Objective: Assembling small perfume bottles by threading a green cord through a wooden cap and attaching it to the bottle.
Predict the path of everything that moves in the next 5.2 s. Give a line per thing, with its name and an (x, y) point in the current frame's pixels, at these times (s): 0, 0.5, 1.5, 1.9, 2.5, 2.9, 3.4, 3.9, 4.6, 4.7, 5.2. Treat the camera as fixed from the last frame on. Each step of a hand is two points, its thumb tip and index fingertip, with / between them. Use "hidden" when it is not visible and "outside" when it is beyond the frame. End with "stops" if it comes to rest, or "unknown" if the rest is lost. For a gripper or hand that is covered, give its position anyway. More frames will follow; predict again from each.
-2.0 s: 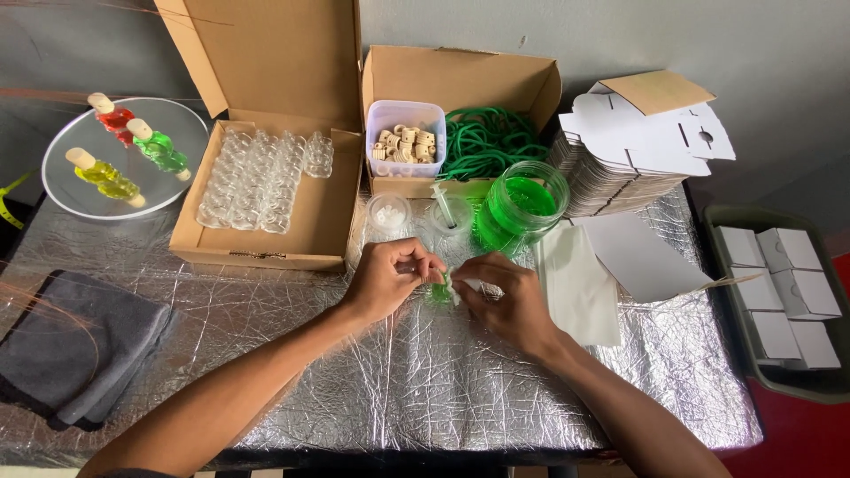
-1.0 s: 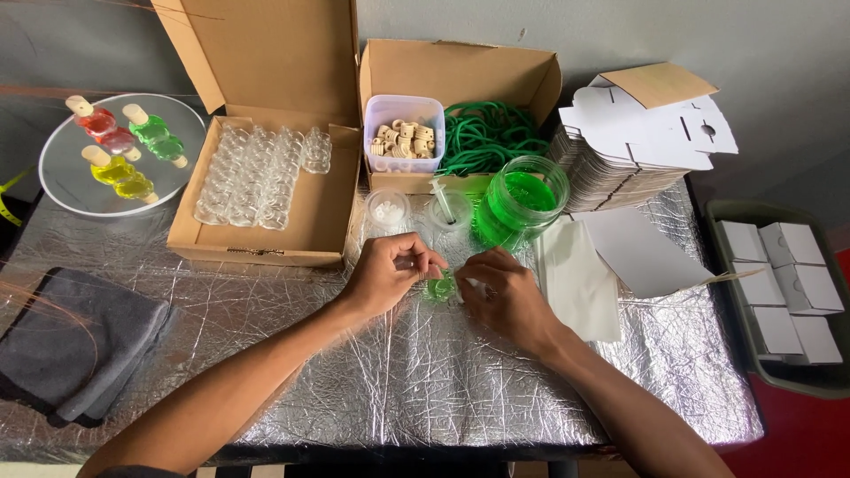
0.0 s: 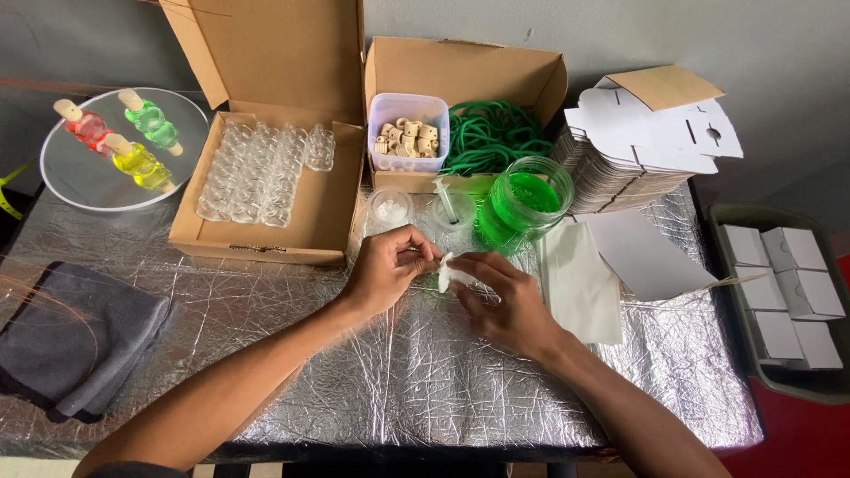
crumpled white tissue: (450, 274) (448, 276) (449, 296) (446, 298) (444, 297) (477, 277) (457, 277) (438, 293) (462, 274) (442, 297) (459, 302)
right hand: (453, 286)/(448, 270) (444, 295)/(440, 284) (444, 298)/(447, 305) (443, 302)/(446, 304) (443, 301)/(443, 299) (464, 284)/(463, 283) (456, 278)/(452, 273) (441, 297)/(435, 293) (461, 278)/(455, 274) (443, 296)/(437, 296) (454, 307)/(453, 309)

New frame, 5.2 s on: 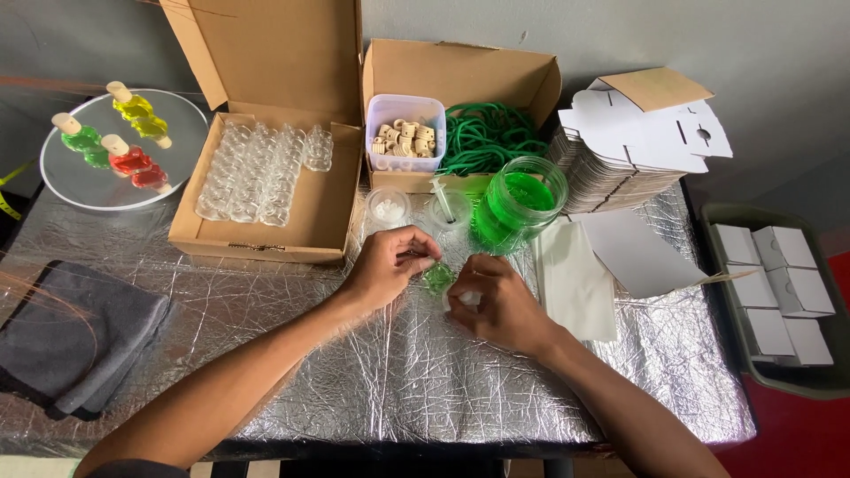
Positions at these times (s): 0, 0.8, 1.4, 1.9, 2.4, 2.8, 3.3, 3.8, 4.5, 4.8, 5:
small glass bottle of green perfume: (437, 276) (434, 269) (436, 270) (434, 270) (436, 261) (444, 271) (452, 273) (446, 259) (447, 264) (448, 268) (454, 261)
crumpled white tissue: (456, 299) (450, 291) (452, 287) (442, 289) (447, 277) (481, 266) (471, 258) (466, 257) (470, 267) (481, 283) (484, 292)
left hand: (430, 262)/(437, 252) (429, 256)/(432, 252) (429, 255)/(431, 251) (427, 255)/(429, 249) (425, 254)/(427, 248) (432, 273)/(435, 262) (436, 267)/(440, 269) (425, 262)/(428, 264) (435, 277)/(431, 274) (440, 280)/(432, 275) (441, 274)/(433, 269)
right hand: (451, 304)/(450, 305) (442, 293)/(443, 290) (448, 287)/(451, 286) (442, 289)/(441, 290) (450, 290)/(450, 275) (480, 273)/(472, 253) (475, 264)/(459, 253) (448, 287)/(459, 249) (463, 279)/(467, 261) (470, 284)/(470, 271) (473, 285)/(470, 278)

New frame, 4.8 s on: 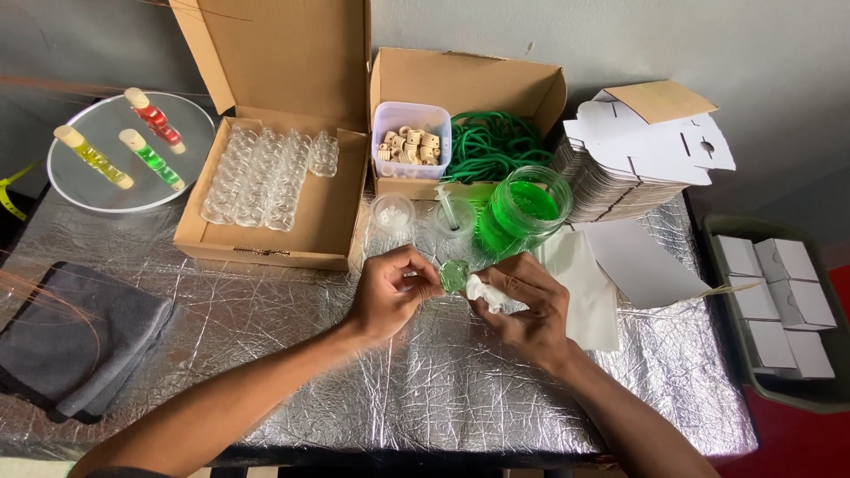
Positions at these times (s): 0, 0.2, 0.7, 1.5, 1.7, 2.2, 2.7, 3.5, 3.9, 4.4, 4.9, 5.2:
small glass bottle of green perfume: (453, 276) (459, 269) (452, 288) (450, 290) (443, 288) (445, 289) (450, 293) (439, 287) (446, 286) (451, 284) (442, 292) (437, 292)
crumpled white tissue: (486, 292) (489, 301) (483, 279) (467, 281) (454, 290) (451, 301) (456, 334) (454, 289) (461, 289) (482, 291) (455, 286) (444, 292)
left hand: (445, 288)/(436, 283) (446, 282)/(437, 276) (445, 282)/(450, 274) (441, 282)/(447, 272) (441, 283)/(448, 273) (441, 282)/(444, 270) (443, 282)/(445, 272) (443, 279)/(440, 281) (444, 277)/(440, 279) (442, 275)/(441, 276) stops
right hand: (475, 293)/(476, 280) (478, 294)/(475, 287) (471, 284)/(472, 270) (463, 289)/(454, 278) (458, 298)/(450, 284) (462, 312)/(446, 294) (471, 338)/(446, 325) (462, 300)/(450, 290) (469, 300)/(457, 292) (482, 294)/(472, 289) (458, 293)/(448, 284) (457, 300)/(442, 295)

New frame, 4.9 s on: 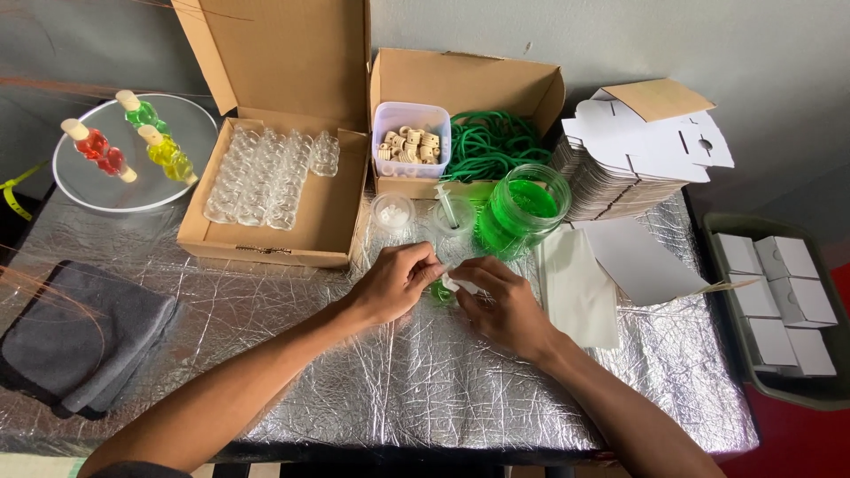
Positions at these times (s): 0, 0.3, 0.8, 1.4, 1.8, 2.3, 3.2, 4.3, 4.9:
small glass bottle of green perfume: (442, 289) (437, 290) (433, 289) (432, 275) (437, 275) (436, 282) (432, 287) (432, 288) (430, 277)
crumpled white tissue: (454, 283) (444, 288) (441, 302) (490, 269) (502, 282) (474, 293) (472, 304) (486, 302) (490, 294)
left hand: (440, 267)/(436, 279) (440, 268)/(429, 281) (439, 265)/(432, 276) (440, 257)/(440, 261) (444, 262)/(448, 262) (451, 278)/(451, 267) (449, 280)/(446, 269) (448, 277)/(449, 271) (441, 264)/(441, 258)
right hand: (458, 290)/(448, 281) (456, 297)/(441, 292) (455, 313)/(438, 314) (487, 270)/(480, 261) (496, 290)/(496, 288) (462, 297)/(447, 281) (451, 303)/(439, 283) (473, 305)/(444, 288) (483, 291)/(459, 270)

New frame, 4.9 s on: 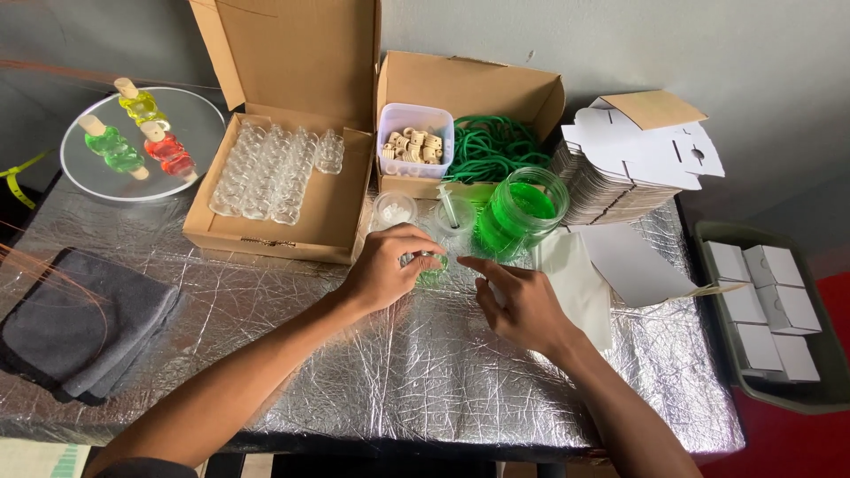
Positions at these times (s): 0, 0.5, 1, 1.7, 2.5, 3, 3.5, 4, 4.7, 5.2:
crumpled white tissue: (489, 291) (480, 294) (463, 308) (467, 292) (466, 272) (486, 243) (621, 211) (626, 228) (583, 273) (558, 257)
left hand: (442, 260)/(442, 255) (447, 267)/(446, 251) (461, 324)/(469, 306) (456, 306)/(453, 296) (447, 277)/(448, 279) (455, 282)/(451, 257) (418, 253)/(431, 259) (358, 201)/(373, 238) (343, 163)/(355, 183) (397, 229)/(397, 220)
right hand: (482, 287)/(460, 267) (469, 288)/(457, 274) (462, 327)/(449, 261) (456, 321)/(454, 245) (459, 297)/(467, 264) (493, 258)/(499, 241) (651, 216)/(634, 205) (634, 236)/(623, 230) (607, 285)/(594, 267) (592, 262)/(568, 250)

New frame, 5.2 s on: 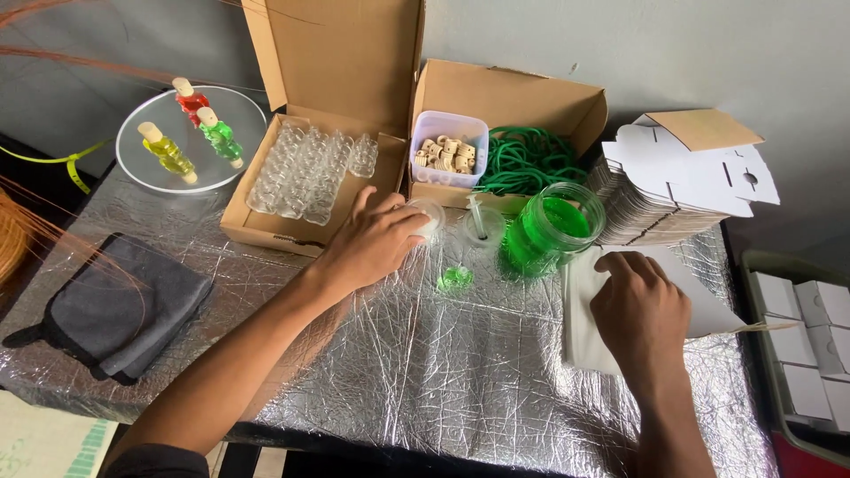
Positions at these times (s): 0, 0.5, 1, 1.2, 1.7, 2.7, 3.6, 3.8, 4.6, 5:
left hand: (425, 237)/(425, 227) (418, 240)/(425, 231) (423, 235)/(427, 216) (446, 272)/(456, 251) (444, 286)/(462, 260) (441, 282)/(459, 256) (451, 261)/(463, 243) (440, 248)/(451, 238) (440, 243)/(443, 244) (432, 241)/(445, 239)
right hand: (627, 285)/(601, 270) (551, 290)/(531, 293) (487, 310)/(487, 300) (484, 318)/(478, 298) (460, 297)/(466, 267) (463, 283)/(463, 264) (486, 271)/(479, 263) (486, 273)/(488, 273) (492, 268)/(479, 254) (451, 173)/(449, 160)

